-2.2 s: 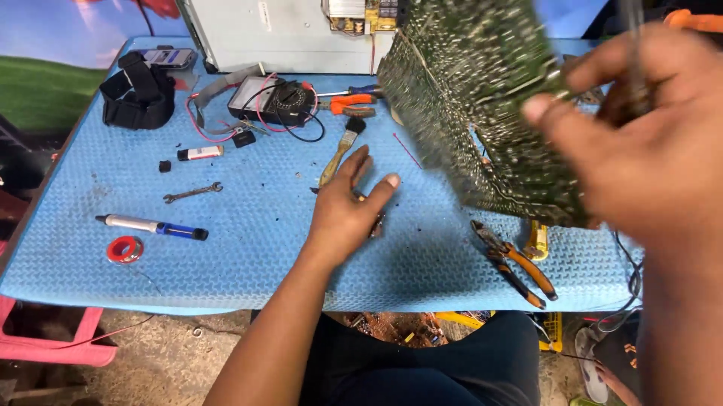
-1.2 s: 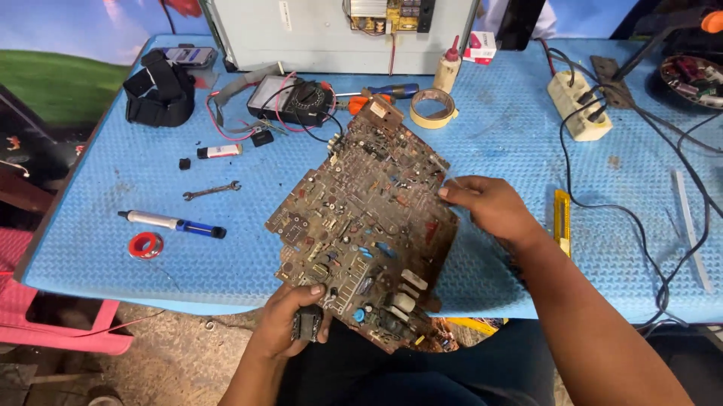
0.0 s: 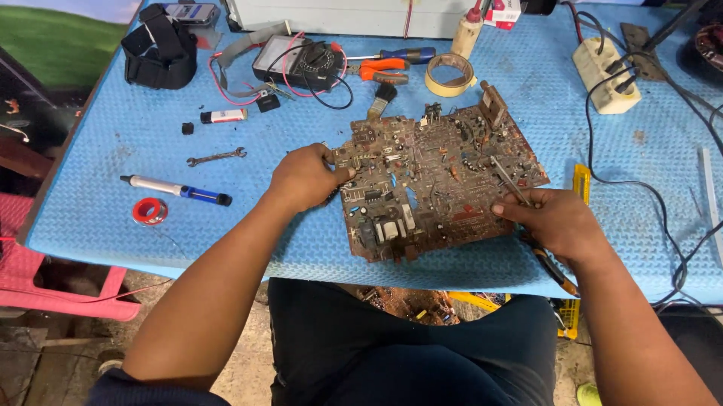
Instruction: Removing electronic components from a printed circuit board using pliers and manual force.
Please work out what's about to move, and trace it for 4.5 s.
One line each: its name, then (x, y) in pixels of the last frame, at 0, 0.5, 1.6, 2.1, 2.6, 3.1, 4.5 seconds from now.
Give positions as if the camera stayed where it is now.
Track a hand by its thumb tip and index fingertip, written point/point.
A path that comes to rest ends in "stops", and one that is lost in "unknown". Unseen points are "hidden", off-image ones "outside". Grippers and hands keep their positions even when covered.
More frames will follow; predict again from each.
screwdriver with black and yellow handle: (515, 187) (505, 199) (482, 206) (485, 209) (377, 158) (384, 160) (478, 205)
left hand: (351, 172)/(331, 169) (371, 198)/(366, 196) (365, 187)/(350, 189) (352, 186)/(353, 180) (330, 180)/(339, 177) (332, 180)/(339, 177) (322, 173)/(333, 174)
right hand: (497, 207)/(505, 210) (486, 205)/(486, 198) (471, 214)/(476, 215) (473, 216)/(473, 212) (360, 192)/(391, 177) (375, 195)/(388, 180) (477, 215)/(480, 193)

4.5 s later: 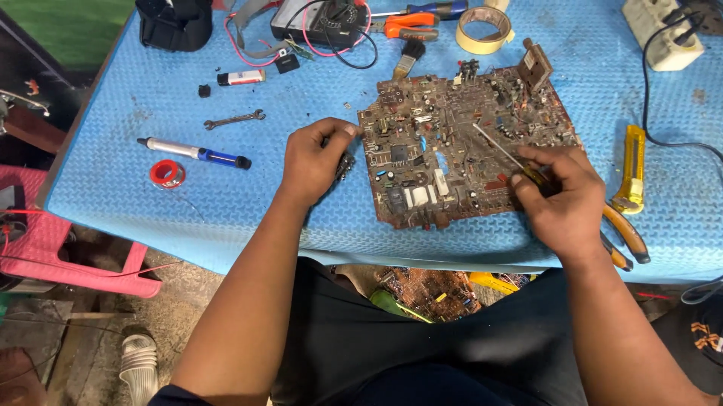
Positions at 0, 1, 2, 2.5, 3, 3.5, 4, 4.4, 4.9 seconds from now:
small copper-wound transformer: (342, 165) (330, 151) (340, 147) (393, 135) (457, 119) (464, 125) (473, 117) (463, 119) (462, 106)
screwdriver with black and yellow handle: (521, 165) (506, 163) (508, 160) (500, 162) (503, 162) (506, 157) (510, 152) stops
yellow and black cutting pliers: (616, 235) (616, 235) (616, 235) (616, 235) (616, 235) (616, 235) (616, 235) (604, 221) (592, 207)
left hand: (347, 130)/(359, 133) (325, 125)/(335, 115) (346, 165)/(344, 124) (401, 158)/(412, 108) (464, 142)/(480, 89) (470, 143)/(479, 104) (464, 125)/(478, 70) (462, 139)/(483, 101) (456, 118)/(475, 80)
right hand: (519, 176)/(523, 151) (502, 174)/(511, 152) (497, 179)/(509, 158) (494, 178)/(504, 155) (493, 177)/(506, 149) (512, 158)/(521, 132) (485, 139)/(491, 118) (553, 137)/(571, 105) (587, 230)/(604, 200)

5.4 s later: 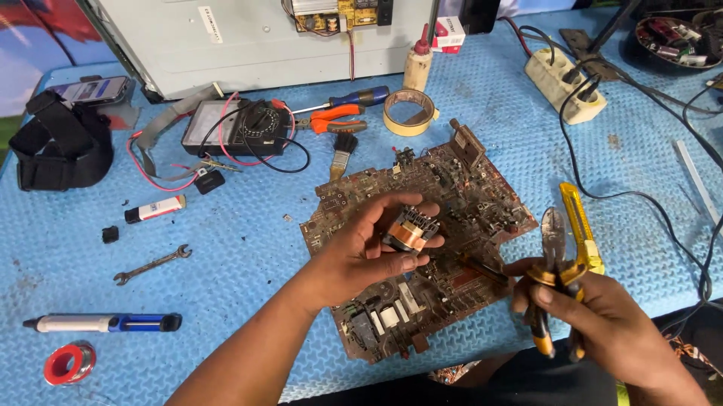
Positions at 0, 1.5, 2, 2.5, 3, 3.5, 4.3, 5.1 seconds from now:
small copper-wound transformer: (411, 231) (416, 238) (413, 235) (418, 246) (413, 239) (410, 243) (406, 248) (393, 234)
yellow and black cutting pliers: (556, 274) (481, 255) (480, 247) (483, 256) (476, 267) (481, 272) (474, 287) (465, 274)
left hand: (412, 261)/(421, 203) (419, 271)/(429, 202) (425, 270)/(415, 208) (438, 276)/(418, 222) (429, 274)/(415, 214) (420, 283)/(415, 216) (406, 281)/(417, 217) (405, 265)/(399, 225)
right hand: (538, 289)/(514, 307) (475, 273)/(467, 218) (505, 262)/(475, 215) (509, 267)/(483, 227) (467, 286)/(468, 234) (466, 294)/(454, 237) (464, 321)/(434, 280) (447, 296)/(433, 247)

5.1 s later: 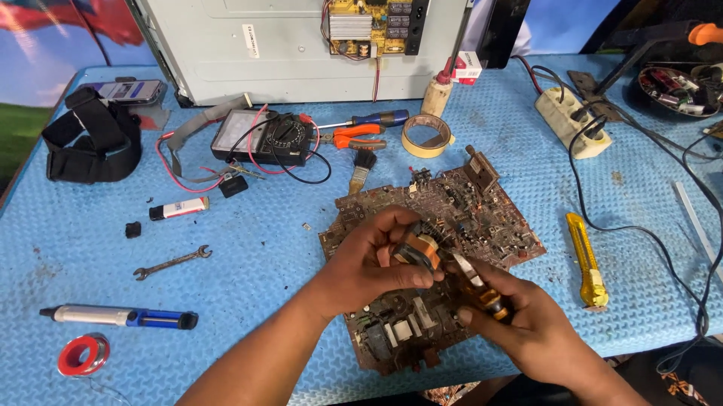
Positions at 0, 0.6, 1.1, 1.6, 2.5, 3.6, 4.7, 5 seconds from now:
small copper-wound transformer: (418, 248) (430, 255) (433, 261) (432, 266) (433, 271) (437, 265) (432, 264) (421, 249)
yellow and black cutting pliers: (482, 291) (506, 276) (493, 289) (496, 295) (494, 298) (507, 292) (492, 293) (477, 276)
left hand: (429, 279)/(423, 240) (434, 289)/(436, 233) (433, 296)/(442, 234) (432, 302)/(442, 239) (433, 308)/(445, 249) (435, 295)/(445, 233) (432, 289)/(443, 234) (423, 273)/(422, 221)
right hand: (461, 313)/(448, 265) (490, 291)/(497, 248) (478, 307)/(479, 266) (482, 313)/(477, 272) (476, 316)/(458, 289) (492, 310)/(480, 252) (470, 305)/(464, 276) (476, 294)/(478, 245)

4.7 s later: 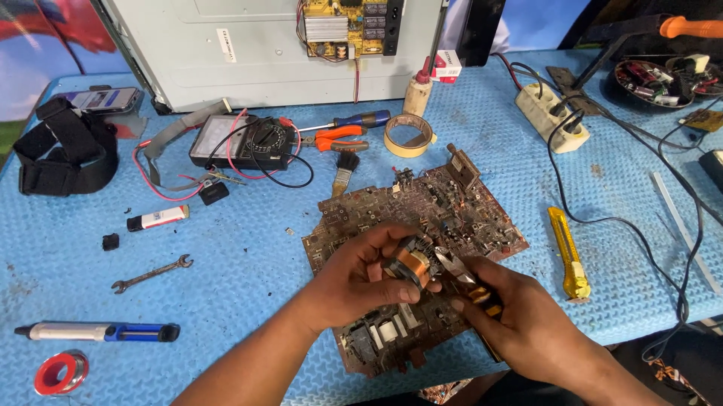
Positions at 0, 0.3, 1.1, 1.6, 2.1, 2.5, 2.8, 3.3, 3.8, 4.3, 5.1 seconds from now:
small copper-wound transformer: (412, 263) (400, 248) (419, 263) (423, 268) (420, 270) (412, 261) (412, 265) (410, 266) (415, 262) stops
yellow and black cutting pliers: (474, 289) (459, 273) (488, 285) (483, 289) (478, 290) (467, 276) (475, 277) (470, 285) (473, 281) (470, 278) (460, 269)
left hand: (412, 288)/(422, 233) (403, 272)/(402, 220) (421, 294)/(437, 226) (422, 300)/(441, 231) (420, 301)/(441, 232) (414, 292)/(421, 229) (417, 300)/(425, 238) (411, 300)/(429, 233) (415, 291)/(436, 232) (417, 292)/(437, 230) (414, 285)/(419, 235)
right hand: (453, 302)/(447, 273) (459, 290)/(459, 241) (468, 303)/(454, 236) (470, 313)/(452, 245) (460, 308)/(453, 256) (467, 290)/(462, 241) (494, 289)/(469, 244) (443, 299)/(444, 264) (466, 300)/(449, 254) (458, 295)/(448, 242) (461, 286)/(446, 223)

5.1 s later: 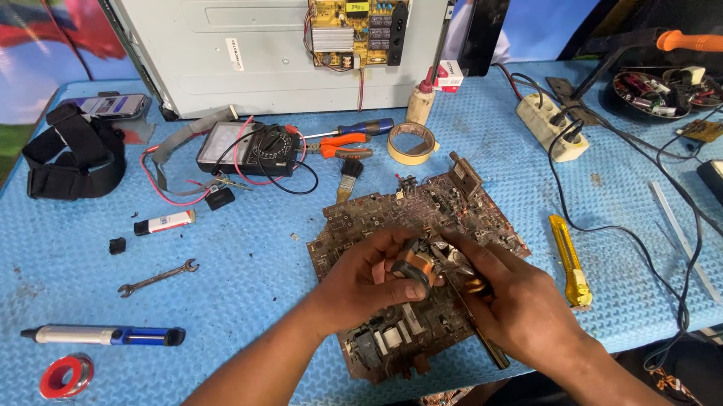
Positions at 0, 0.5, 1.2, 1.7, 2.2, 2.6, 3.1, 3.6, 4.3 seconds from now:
small copper-wound transformer: (417, 265) (403, 250) (409, 247) (407, 252) (407, 259) (407, 256) (411, 259) (410, 274) (400, 256)
yellow and black cutting pliers: (464, 275) (453, 257) (467, 262) (486, 262) (469, 271) (464, 270) (462, 278) (467, 283) (457, 274)
left hand: (419, 291)/(425, 242) (417, 277)/(393, 250) (412, 268)/(415, 202) (396, 262)/(414, 207) (402, 270)/(426, 213) (402, 266)/(424, 212) (405, 272)/(428, 216) (420, 310)/(435, 242) (420, 287)/(403, 241)
right hand: (465, 292)/(451, 230) (471, 270)/(440, 223) (475, 281)/(458, 209) (473, 273)/(463, 222) (459, 284)/(452, 236) (454, 282)/(450, 239) (448, 285)/(454, 265) (446, 292)/(450, 288) (461, 295)/(456, 247)

